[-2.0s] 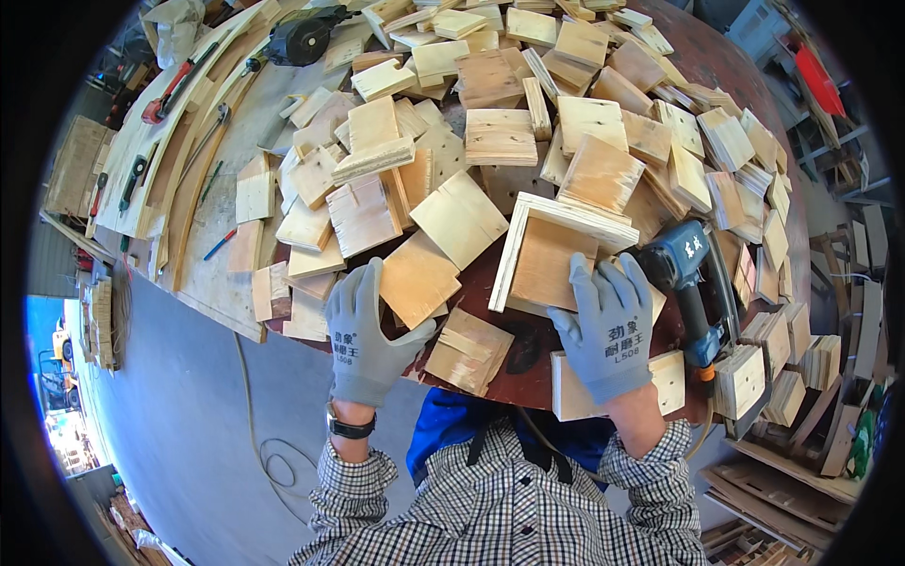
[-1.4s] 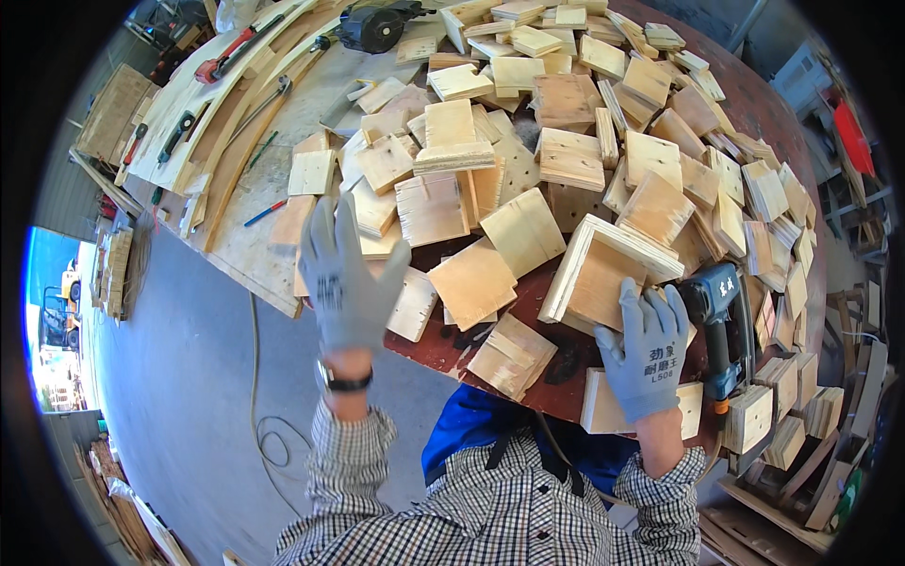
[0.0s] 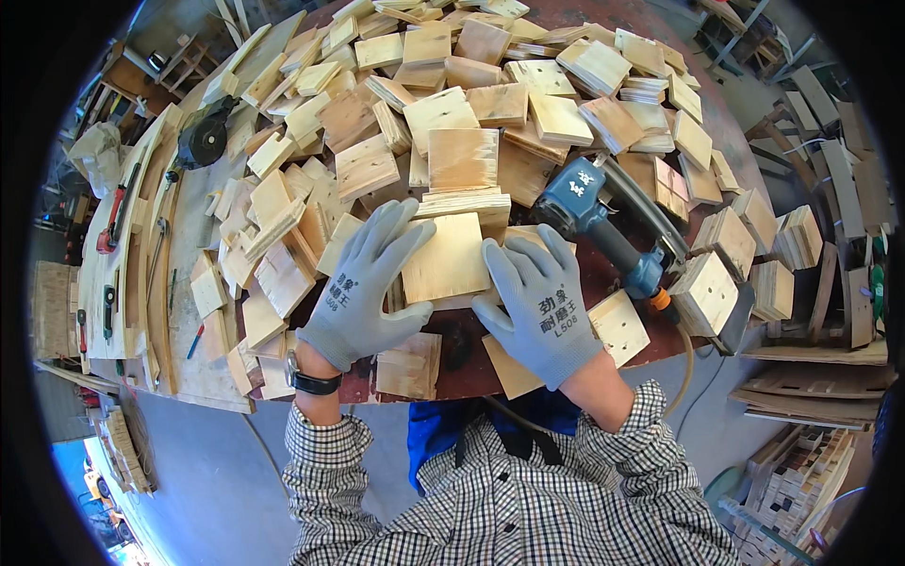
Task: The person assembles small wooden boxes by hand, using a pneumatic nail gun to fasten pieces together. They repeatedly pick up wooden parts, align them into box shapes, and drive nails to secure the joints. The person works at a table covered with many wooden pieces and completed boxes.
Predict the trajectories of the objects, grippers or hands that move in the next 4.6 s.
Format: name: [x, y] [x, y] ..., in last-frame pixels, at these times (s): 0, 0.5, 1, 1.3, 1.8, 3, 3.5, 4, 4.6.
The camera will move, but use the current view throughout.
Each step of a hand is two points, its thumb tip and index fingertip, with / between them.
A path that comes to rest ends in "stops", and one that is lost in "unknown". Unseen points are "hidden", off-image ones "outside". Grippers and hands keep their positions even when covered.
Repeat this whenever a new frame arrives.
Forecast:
stack of plywood squares with orange top: [515, 365] [515, 365] [515, 365] [515, 365] [515, 365] [337, 391] [404, 376] [481, 364] [477, 365]
pale yellow plywood square: [526, 241] [526, 241] [526, 241] [526, 241] [526, 241] [519, 323] [471, 355] hidden hidden
left hand: [417, 308]/[427, 223] [426, 304]/[423, 221] [428, 305]/[437, 233] [442, 301]/[437, 230] [470, 340]/[462, 274] [367, 438]/[281, 365] [417, 426]/[333, 354] [461, 401]/[446, 333] [438, 292]/[437, 229]
right hand: [486, 301]/[491, 244] [478, 302]/[489, 245] [487, 294]/[495, 243] [578, 285]/[591, 240] [538, 302]/[572, 244] [524, 363]/[541, 298] [515, 393]/[541, 313] [692, 330]/[727, 265] [676, 339]/[699, 265]

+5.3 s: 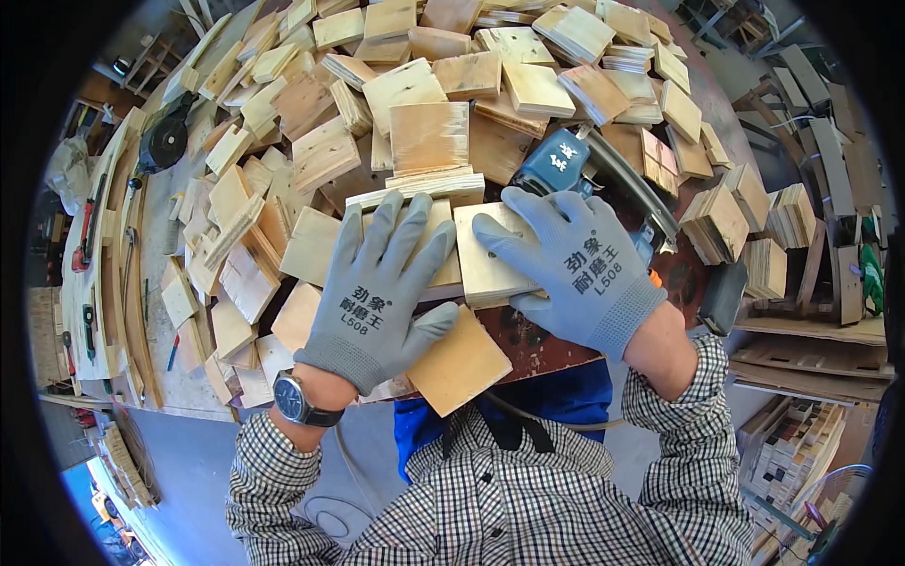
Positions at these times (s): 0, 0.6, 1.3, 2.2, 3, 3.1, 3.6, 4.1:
thick pale plywood square: [420, 243] [420, 243] [420, 243] [422, 250] [418, 237] [418, 233] [253, 285] [289, 305]
thin brown plywood square: hidden hidden hidden hidden [430, 268] [430, 268] [408, 249] [410, 234]
left hand: [450, 308]/[444, 229] [454, 312]/[446, 223] [448, 307]/[439, 216] [387, 294]/[391, 220] [376, 277]/[370, 215] [373, 274]/[366, 214] [233, 354]/[234, 301] [272, 361]/[260, 316]
right hand: [525, 298]/[487, 224] [522, 293]/[490, 222] [532, 293]/[511, 213] [686, 291]/[715, 246] [661, 309]/[687, 269] [558, 327]/[559, 288] [448, 278]/[444, 227] [455, 251]/[451, 214]

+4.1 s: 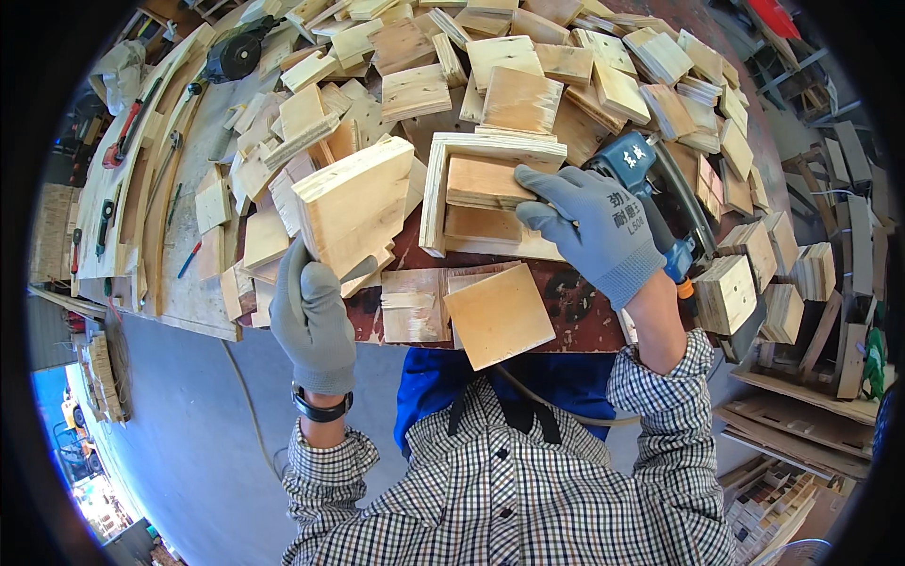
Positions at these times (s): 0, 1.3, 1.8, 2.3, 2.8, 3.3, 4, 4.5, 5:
thick pale plywood square: [356, 209] [356, 257] [372, 249] [356, 251] [381, 266] [349, 273] [394, 292] [407, 306] [425, 315]
stack of plywood squares with orange top: [498, 316] [498, 316] [498, 316] [498, 316] [498, 316] [498, 316] [498, 316] [491, 324] [625, 256]
thin brown plywood square: [488, 181] [492, 322] [492, 322] [492, 322] [492, 322] [485, 325] [565, 304] stops
orange-brown plywood square: [481, 224] [481, 224] [479, 205] [482, 199] [486, 204] stops
left hand: [312, 270]/[306, 228] [310, 319]/[329, 275] [319, 306]/[337, 266] [306, 309]/[331, 268] [347, 337]/[335, 291] [332, 360]/[309, 311] [384, 345]/[359, 304] [417, 345]/[392, 316] [472, 366]/[453, 308]
right hand: [525, 210]/[525, 177] [519, 234]/[521, 195] [513, 249]/[511, 189] [514, 235]/[518, 185] [517, 247]/[513, 196] [515, 379]/[489, 282] [580, 343]/[581, 286] [514, 357]/[493, 282] [608, 308]/[664, 221]

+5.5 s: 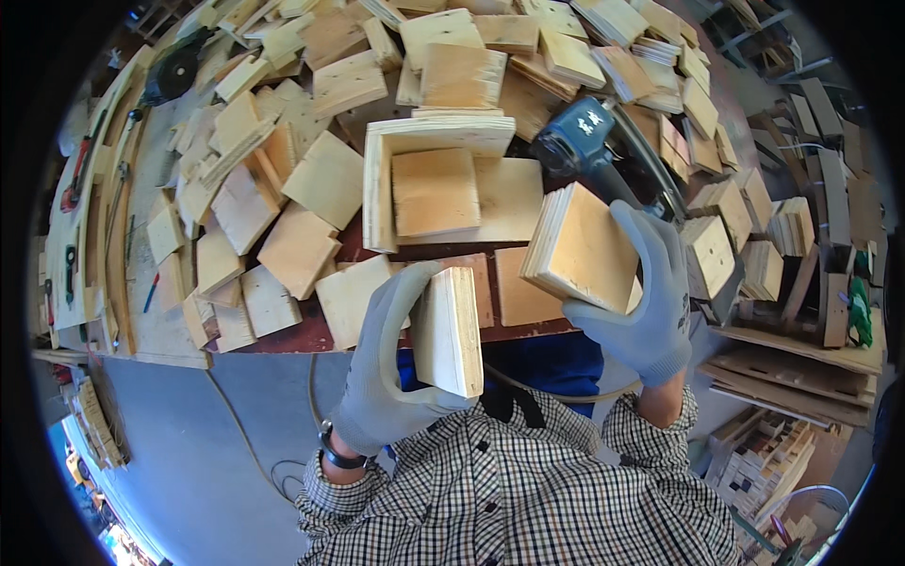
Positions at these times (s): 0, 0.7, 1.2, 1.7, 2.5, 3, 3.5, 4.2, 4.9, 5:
stack of plywood squares with orange top: [583, 250] [516, 266] [515, 303] [453, 314] stops
pale yellow plywood square: [450, 330] [334, 329] [451, 205] [449, 211] [441, 198] [316, 248] [360, 255] [354, 256] stops
tan plywood square: hidden hidden hidden hidden outside [474, 189] [437, 190] stops
left hand: [484, 405]/[420, 271] [340, 401]/[313, 268] [445, 249]/[461, 163] [449, 250]/[458, 165] [446, 246]/[416, 143] [342, 276]/[264, 203] [385, 286]/[320, 210] [378, 283]/[319, 213] [376, 285]/[313, 221] [375, 285]/[313, 221]
right hand: [564, 309]/[616, 212] [516, 313]/[548, 226] [519, 351]/[530, 274] [472, 354]/[457, 284] outside [524, 190]/[528, 160] [457, 234]/[485, 156] [455, 239]/[464, 169] stops

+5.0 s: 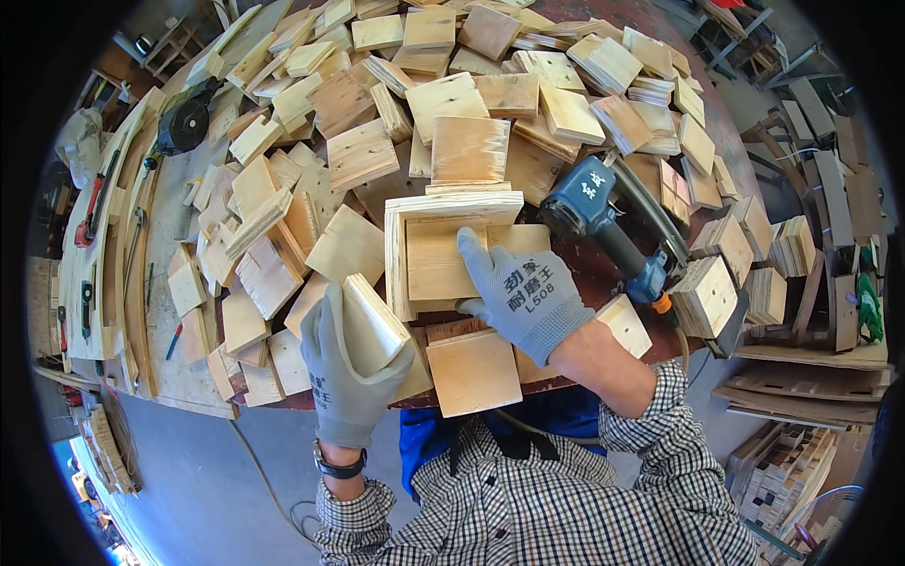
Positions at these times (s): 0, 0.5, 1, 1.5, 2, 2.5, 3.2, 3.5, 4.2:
pale yellow plywood square: [372, 325] [371, 324] [381, 329] [392, 336] [393, 338] [397, 336] [387, 325] [385, 326] [374, 331]
tan plywood square with a knot: hidden hidden hidden hidden hidden [438, 6] [446, 258] stops
left hand: [397, 347]/[335, 290] [394, 348]/[335, 290] [402, 356]/[340, 296] [409, 364]/[345, 304] [412, 366]/[346, 307] [416, 363]/[351, 300] [410, 353]/[342, 295] [409, 354]/[339, 294] [398, 356]/[332, 297]
right hand: [467, 305]/[471, 237] [562, 163]/[563, 122] [536, 67]/[539, 53] [513, 32]/[518, 18] [489, 30]/[502, 7] [451, 26]/outside [476, 298]/[462, 236] [481, 299]/[469, 248] [473, 317]/[511, 211]

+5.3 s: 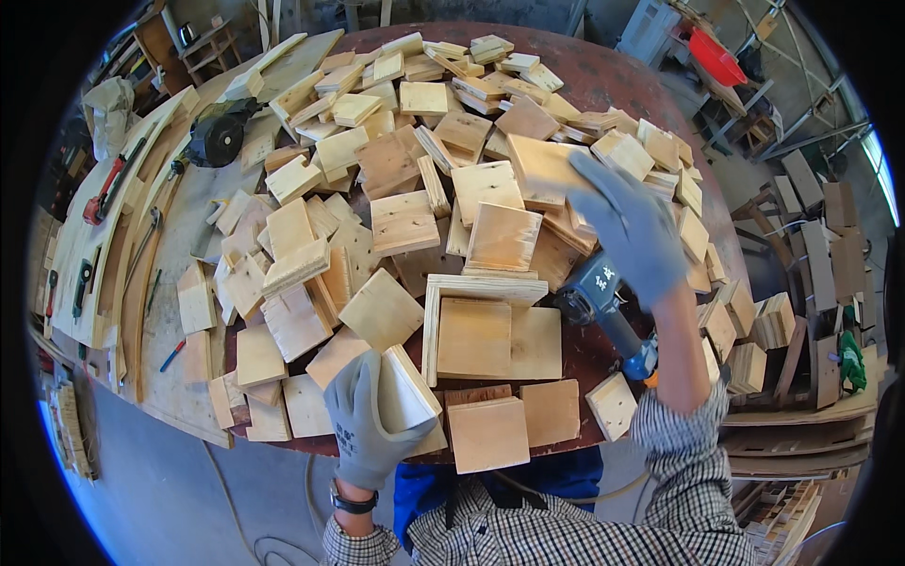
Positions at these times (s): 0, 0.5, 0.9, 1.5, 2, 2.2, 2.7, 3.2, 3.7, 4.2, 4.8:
pale yellow plywood square: [404, 391] [416, 396] [425, 401] [427, 403] [430, 399] [431, 397] [422, 391] [434, 407] [439, 409] [433, 403] [427, 392]
golden plywood square: [544, 167] [474, 149] [487, 153] [487, 153] [487, 153] [487, 153] [487, 153] [487, 153] [487, 153] [487, 153] hidden
light tan plywood block: hidden hidden hidden hidden [365, 119] [364, 102] [431, 197] [420, 209] stops
cream plywood square: [342, 150] [342, 150] [342, 150] [342, 150] [354, 165] [340, 167] [340, 167] [340, 167] [340, 167] [340, 167] hidden
left hand: [425, 418]/[371, 357] [439, 422]/[386, 364] [445, 429]/[400, 370] [451, 434]/[399, 375] [451, 432]/[401, 369] [450, 431]/[401, 366] [440, 419]/[391, 354] [455, 433]/[409, 378] [429, 428]/[420, 384] [453, 434]/[409, 374] [444, 422]/[401, 359]
right hand: [577, 198]/[577, 167] [489, 159]/[498, 152] [441, 125]/[446, 79] [439, 110]/[428, 102] [379, 128]/[383, 117] [386, 91]/[391, 85] [436, 171]/[445, 174] [402, 81]/[402, 66] [353, 86]/[334, 81] [359, 61]/[362, 53] [275, 193]/[265, 172]

